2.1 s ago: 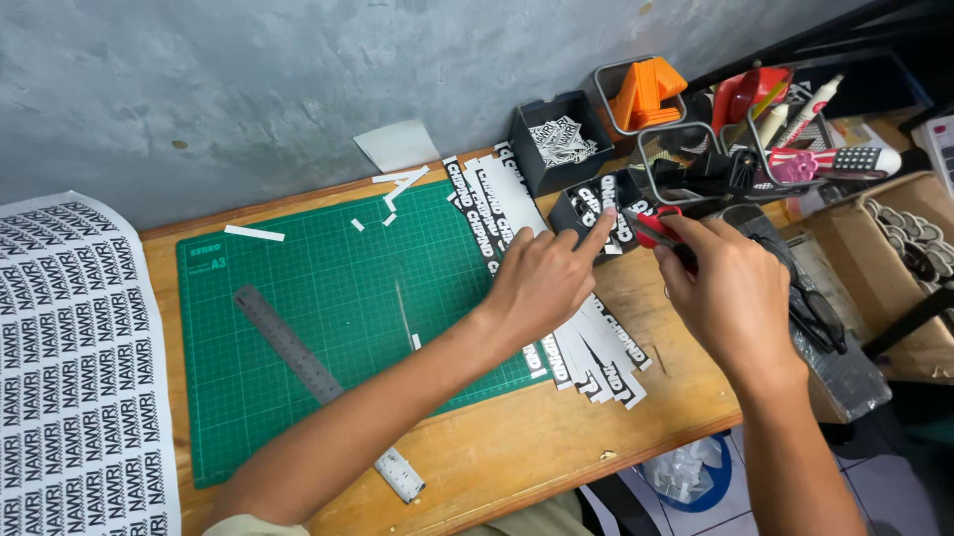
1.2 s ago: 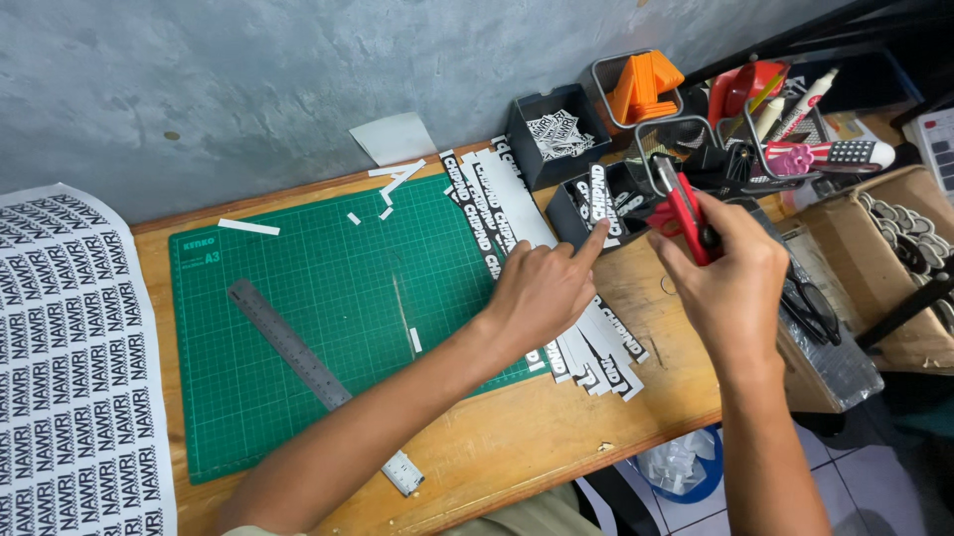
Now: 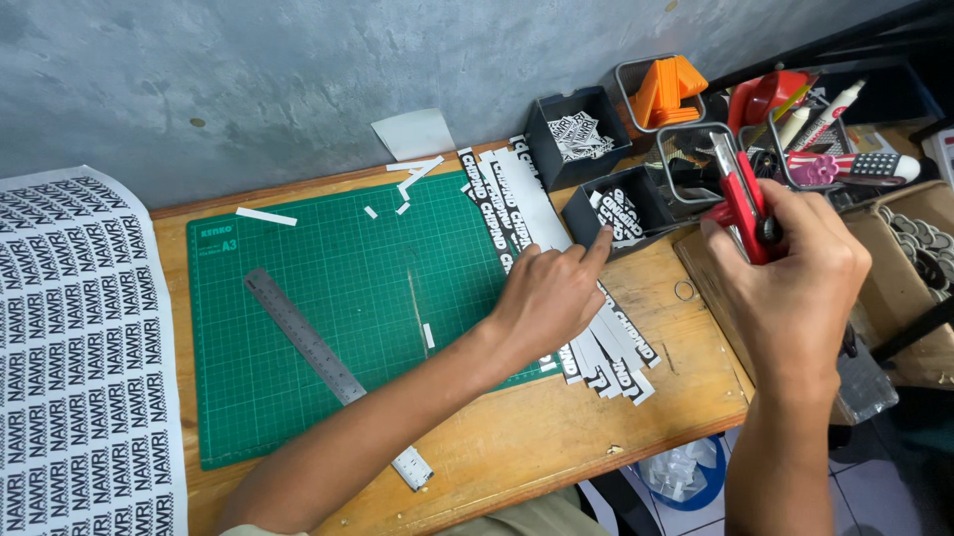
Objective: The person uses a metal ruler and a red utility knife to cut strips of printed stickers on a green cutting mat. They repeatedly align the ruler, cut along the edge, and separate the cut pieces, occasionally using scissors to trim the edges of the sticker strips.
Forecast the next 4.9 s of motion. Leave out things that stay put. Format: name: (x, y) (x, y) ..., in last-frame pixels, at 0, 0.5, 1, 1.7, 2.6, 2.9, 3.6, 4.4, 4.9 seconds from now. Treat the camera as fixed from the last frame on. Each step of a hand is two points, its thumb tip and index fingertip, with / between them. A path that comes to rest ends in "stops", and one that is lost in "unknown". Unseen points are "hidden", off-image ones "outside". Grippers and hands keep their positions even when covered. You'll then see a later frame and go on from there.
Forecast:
red utility knife: (744, 199) (694, 199) (840, 193) (683, 211) (430, 290) (400, 310) (418, 314) (405, 319) (403, 322)
red-handled scissors: (718, 213) (666, 206) (789, 181) (723, 191) stops
CHIPIND sticker strip: (502, 250) (502, 250) (502, 250) (502, 250) (441, 268) (388, 286) (381, 298) (363, 282) (358, 288)
left hand: (591, 283)/(608, 226) (563, 302)/(579, 255) (636, 295)/(661, 221) (601, 295)/(628, 239) (340, 325)/(341, 288) (300, 319)/(300, 280) (347, 331)/(326, 282) (283, 342)/(196, 261) (270, 334)/(196, 270)
right hand: (723, 221)/(740, 195) (662, 224)/(681, 191) (789, 201)/(818, 171) (652, 225)/(675, 192) (445, 314)/(443, 286) (421, 323)/(402, 306) (445, 326)/(425, 312) (432, 333)/(399, 310) (429, 331)/(398, 313)

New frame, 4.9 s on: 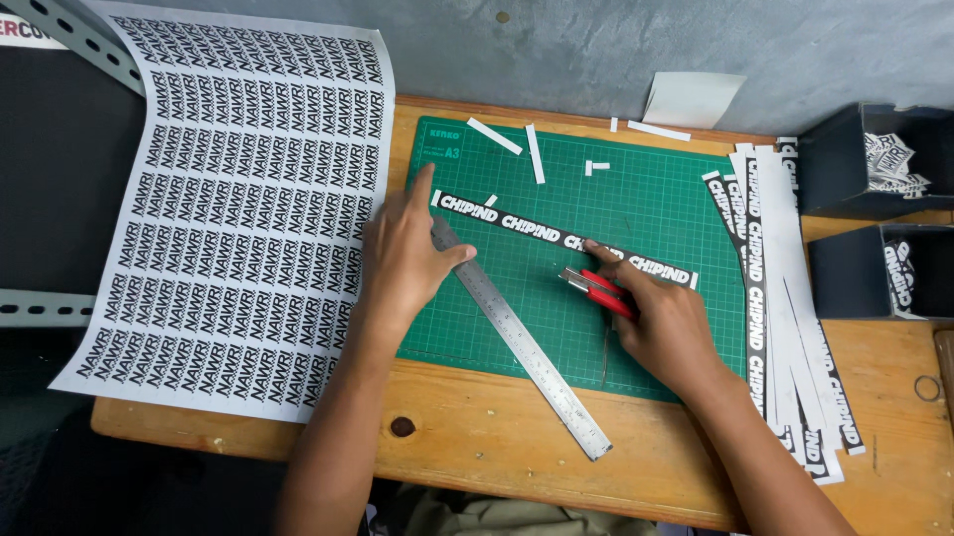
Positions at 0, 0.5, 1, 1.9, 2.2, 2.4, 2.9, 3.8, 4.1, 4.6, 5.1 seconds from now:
red utility knife: (599, 292) (593, 295) (564, 304) (582, 323) (685, 272) (736, 246) (657, 275) (713, 250) (725, 248) (719, 255) (705, 260)
metal ruler: (511, 331) (511, 331) (511, 331) (536, 310) (649, 269) (704, 240) (643, 282) (660, 289) (663, 288) (663, 282) (662, 280)
CHIPIND sticker strip: (563, 240) (557, 243) (557, 244) (557, 244) (557, 244) (556, 240) (539, 256) stops
left hand: (468, 252)/(427, 167) (470, 262)/(421, 158) (483, 340)/(492, 180) (532, 312)/(523, 307) (572, 255)/(555, 176) (614, 338)/(620, 259) (594, 318)/(602, 258) (692, 339)/(674, 233) (700, 338)/(682, 228) (685, 317)/(689, 224) (687, 314)/(690, 221)
right hand: (621, 311)/(601, 281) (612, 311)/(595, 285) (573, 314)/(578, 298) (561, 349)/(568, 310) (659, 279)/(674, 297) (706, 262)/(712, 262) (659, 305)/(660, 277) (715, 279)/(721, 262) (717, 267)/(728, 248) (715, 286)/(734, 256) (708, 292)/(721, 258)

